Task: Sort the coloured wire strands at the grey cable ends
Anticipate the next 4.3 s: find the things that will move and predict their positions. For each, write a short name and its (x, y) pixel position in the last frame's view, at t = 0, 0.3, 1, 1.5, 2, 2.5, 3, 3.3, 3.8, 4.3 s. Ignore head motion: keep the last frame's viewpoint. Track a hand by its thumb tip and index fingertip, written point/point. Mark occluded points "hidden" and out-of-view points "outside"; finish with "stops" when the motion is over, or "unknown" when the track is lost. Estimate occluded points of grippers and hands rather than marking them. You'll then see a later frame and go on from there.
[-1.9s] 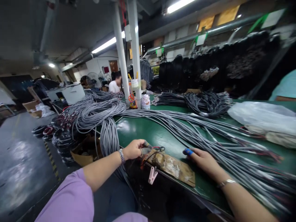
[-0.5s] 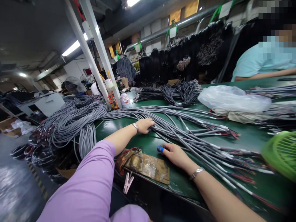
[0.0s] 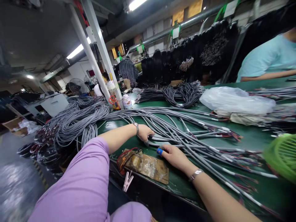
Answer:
bunch of grey cables with coloured wire ends: (158, 140) (163, 139) (158, 141) (157, 145) (152, 137) (100, 103) (77, 133) (92, 154) (96, 155) (105, 183)
left hand: (148, 145)/(150, 138) (154, 123)/(159, 117) (147, 146)/(154, 138) (148, 151)/(153, 146) (146, 139)/(146, 137) (98, 109)/(99, 109) (85, 142)/(83, 145) (91, 162)/(90, 165) (89, 168)/(90, 167) (107, 188)/(107, 183)
right hand: (158, 151)/(160, 156) (158, 152)/(158, 156) (156, 157)/(157, 159) (169, 147)/(164, 148) unknown

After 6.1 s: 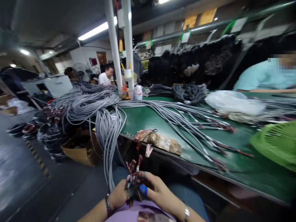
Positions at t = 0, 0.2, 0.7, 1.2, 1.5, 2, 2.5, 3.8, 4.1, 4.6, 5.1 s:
bunch of grey cables with coloured wire ends: (131, 185) (137, 185) (128, 168) (131, 167) (132, 169) (137, 172) (135, 170) (136, 171) (131, 167) (131, 162) (136, 156)
left hand: (140, 190)/(140, 200) (145, 190)/(142, 201) (136, 162)/(139, 166) (141, 166)/(141, 173) (141, 168)/(141, 176) (148, 176)/(142, 175) (146, 173)/(143, 179) (146, 176)/(142, 180) (141, 167)/(141, 174) (141, 163)/(138, 170) (143, 161)/(142, 163)

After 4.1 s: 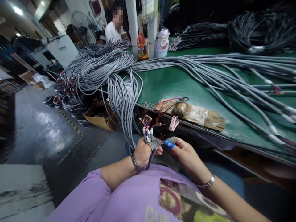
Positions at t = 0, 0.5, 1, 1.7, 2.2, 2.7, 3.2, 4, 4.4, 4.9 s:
bunch of grey cables with coloured wire ends: (149, 139) (149, 135) (156, 129) (160, 131) (156, 132) (158, 132) (155, 134) (158, 132) (155, 133) (156, 131)
left hand: (162, 140)/(160, 146) (161, 137)/(157, 142) (165, 135)/(163, 137) (169, 138)/(169, 137) (171, 136)/(166, 139) (172, 133)/(168, 138) (171, 138)/(165, 141) (173, 134)/(168, 139) (170, 137)/(165, 141) (170, 134)/(166, 137)
right hand: (166, 141)/(168, 147) (175, 142)/(173, 147) (180, 120)/(172, 130) (183, 115)/(167, 123) (179, 118)/(171, 125) (180, 116)/(169, 124) (181, 117)/(171, 123) (180, 118)/(170, 124) (179, 119)/(171, 124) (177, 118)/(170, 123)

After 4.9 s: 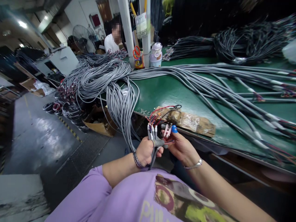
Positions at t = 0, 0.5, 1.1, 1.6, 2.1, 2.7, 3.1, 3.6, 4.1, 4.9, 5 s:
bunch of grey cables with coloured wire ends: (153, 138) (151, 141) (154, 137) (153, 139) (150, 138) (152, 138) (153, 139) (149, 144) (155, 149) (147, 142) (148, 142)
left hand: (165, 141)/(162, 144) (163, 144)/(160, 148) (165, 142)/(163, 143) (165, 143)/(162, 145) (163, 140)/(160, 144) (165, 139)/(164, 144) (165, 141)/(164, 145) (162, 145)/(159, 150) (170, 157)/(164, 160) (161, 143)/(157, 145) (161, 143)/(157, 146)
right hand: (172, 125)/(165, 130) (169, 128)/(165, 131) (171, 126)/(164, 129) (176, 125)/(167, 132) (173, 126)/(167, 130) (174, 125)/(164, 130) (175, 124)/(165, 129) (179, 137)/(163, 139) (161, 151)/(161, 152) (161, 141)/(163, 146) (161, 140)/(161, 144)

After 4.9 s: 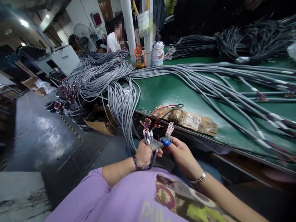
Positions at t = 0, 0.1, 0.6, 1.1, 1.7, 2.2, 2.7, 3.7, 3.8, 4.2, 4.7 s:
bunch of grey cables with coloured wire ends: (149, 141) (149, 140) (151, 140) (149, 140) (148, 138) (154, 136) (156, 135) (154, 137) (153, 136) (156, 136) (154, 138)
left hand: (163, 141)/(159, 144) (163, 141)/(159, 145) (164, 143)/(162, 147) (162, 141)/(158, 145) (161, 138)/(157, 141) (167, 141)/(161, 140) (169, 141)/(165, 141) (167, 143)/(162, 144) (167, 141)/(162, 143) (170, 139)/(165, 142) (168, 141)/(164, 144)
right hand: (163, 139)/(164, 144) (163, 139)/(163, 143) (159, 138)/(161, 143) (165, 140)/(163, 143) (163, 145)/(167, 150) (174, 128)/(166, 137) (175, 125)/(164, 129) (174, 124)/(167, 130) (174, 124)/(167, 129) (174, 124)/(165, 130) (177, 123)/(169, 129)

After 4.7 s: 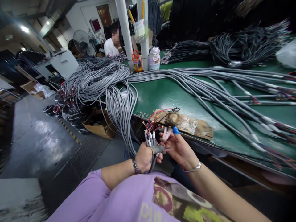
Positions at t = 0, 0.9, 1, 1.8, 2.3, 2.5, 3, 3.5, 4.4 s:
bunch of grey cables with coloured wire ends: (151, 142) (150, 141) (150, 141) (156, 151) (154, 150) (149, 146) (144, 142) (151, 143) (152, 142)
left hand: (165, 145)/(161, 148) (164, 143)/(161, 147) (164, 143)/(160, 147) (171, 161)/(165, 164) (167, 155)/(163, 159) (161, 148)/(159, 153) (157, 143)/(155, 147) (165, 147)/(162, 150) (167, 147)/(165, 150)
right hand: (173, 127)/(165, 133) (171, 126)/(163, 132) (172, 127)/(163, 132) (165, 150)/(161, 150) (162, 150)/(163, 153) (159, 146)/(161, 149) (161, 146)/(165, 152) (170, 131)/(163, 138) unknown

